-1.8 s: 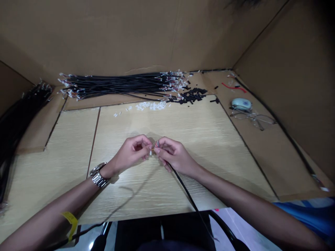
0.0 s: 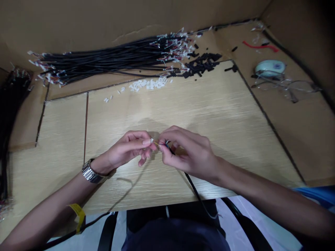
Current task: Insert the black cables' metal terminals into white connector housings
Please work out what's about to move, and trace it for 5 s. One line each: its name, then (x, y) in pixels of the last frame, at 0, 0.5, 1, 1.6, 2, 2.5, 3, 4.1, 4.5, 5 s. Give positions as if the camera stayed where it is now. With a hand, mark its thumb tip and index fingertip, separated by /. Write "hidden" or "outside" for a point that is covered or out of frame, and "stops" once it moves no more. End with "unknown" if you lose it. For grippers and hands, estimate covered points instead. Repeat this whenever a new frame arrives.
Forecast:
left hand: (152, 142)/(152, 149) (153, 142)/(153, 149) (153, 142)/(156, 147) (153, 142)/(158, 146) (154, 142)/(158, 145) (154, 143)/(157, 146) (155, 144)/(159, 148) (155, 142)/(158, 149) (154, 139)/(156, 137) (155, 140)/(153, 133)
right hand: (163, 147)/(158, 148) (163, 145)/(159, 147) (162, 144)/(162, 146) (161, 144)/(164, 145) (162, 144)/(163, 145) (162, 144)/(164, 145) (161, 140)/(161, 143) (155, 138)/(159, 135) (154, 140)/(158, 136) (155, 135)/(159, 131)

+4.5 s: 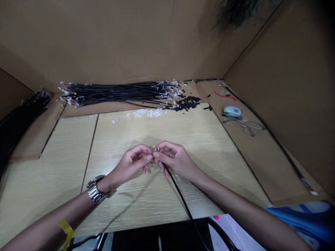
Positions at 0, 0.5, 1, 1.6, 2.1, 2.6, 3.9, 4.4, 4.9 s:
black cable with thin colored wires: (181, 196) (182, 197) (182, 195) (182, 195) (185, 194) (190, 198) stops
left hand: (152, 157)/(153, 156) (153, 158)/(152, 152) (153, 157)/(154, 154) (152, 157)/(153, 152) (149, 155)/(152, 148) (150, 156)/(151, 155) stops
right hand: (153, 157)/(155, 155) (153, 153)/(156, 151) (154, 151)/(158, 150) (155, 149)/(157, 145) (156, 150)/(154, 146) (155, 155)/(152, 150) (156, 153)/(151, 150) stops

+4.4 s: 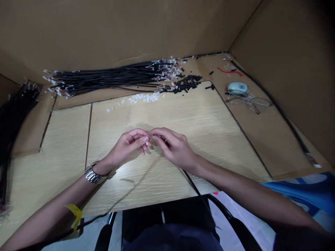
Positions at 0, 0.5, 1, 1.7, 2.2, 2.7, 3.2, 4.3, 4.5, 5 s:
black cable with thin colored wires: (191, 181) (189, 180) (186, 182) (184, 181) (176, 180) (178, 181) (183, 182) (195, 184) (197, 186) (198, 187)
right hand: (156, 138)/(148, 136) (155, 138)/(148, 138) (155, 141)/(146, 137) (153, 138)/(151, 139) (151, 142)/(149, 139) (150, 141)/(146, 126) (151, 136)/(149, 124) (151, 138)/(152, 140) stops

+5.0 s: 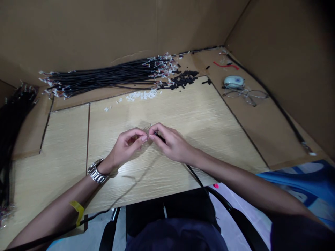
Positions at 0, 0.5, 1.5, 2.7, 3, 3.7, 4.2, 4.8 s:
black cable with thin colored wires: (197, 178) (197, 178) (194, 173) (196, 175) (195, 175) (186, 171) (184, 171) (183, 172)
left hand: (146, 138)/(148, 138) (147, 139)/(148, 143) (144, 139)/(148, 142) (146, 139)/(148, 145) (147, 140)/(149, 146) (146, 137)/(146, 143) (146, 137)/(149, 136) (147, 137)/(147, 134)

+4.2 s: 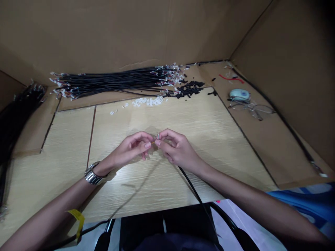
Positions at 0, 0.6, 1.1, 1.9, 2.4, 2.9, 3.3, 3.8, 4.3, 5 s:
black cable with thin colored wires: (190, 184) (189, 185) (187, 185) (196, 188) (197, 188) (198, 187) (198, 188) (197, 188) (197, 188) (188, 184)
left hand: (151, 145)/(154, 143) (152, 144)/(152, 142) (152, 142)/(150, 143) (151, 146)/(150, 144) (152, 143)/(151, 149) (152, 144)/(151, 151) (152, 144)/(151, 150) (152, 147)/(154, 149) (154, 148)/(155, 152) (149, 142)/(149, 138)
right hand: (153, 142)/(158, 141) (151, 145)/(156, 145) (151, 147)/(154, 146) (153, 148)/(157, 147) (158, 149)/(159, 149) (159, 149)/(160, 149) (160, 149)/(160, 149) (160, 148)/(161, 149) (158, 147)/(159, 150) (153, 145)/(157, 142)

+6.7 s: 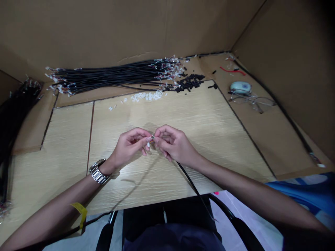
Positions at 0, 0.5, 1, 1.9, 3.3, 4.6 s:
left hand: (152, 140)/(152, 138) (150, 139)/(149, 136) (149, 141)/(150, 138) (148, 144)/(151, 138) (152, 143)/(152, 148) (151, 144)/(154, 146)
right hand: (152, 141)/(156, 138) (151, 148)/(152, 149) (155, 141)/(154, 141) (157, 137)/(156, 137) (155, 142)/(157, 143) (160, 142)/(160, 144)

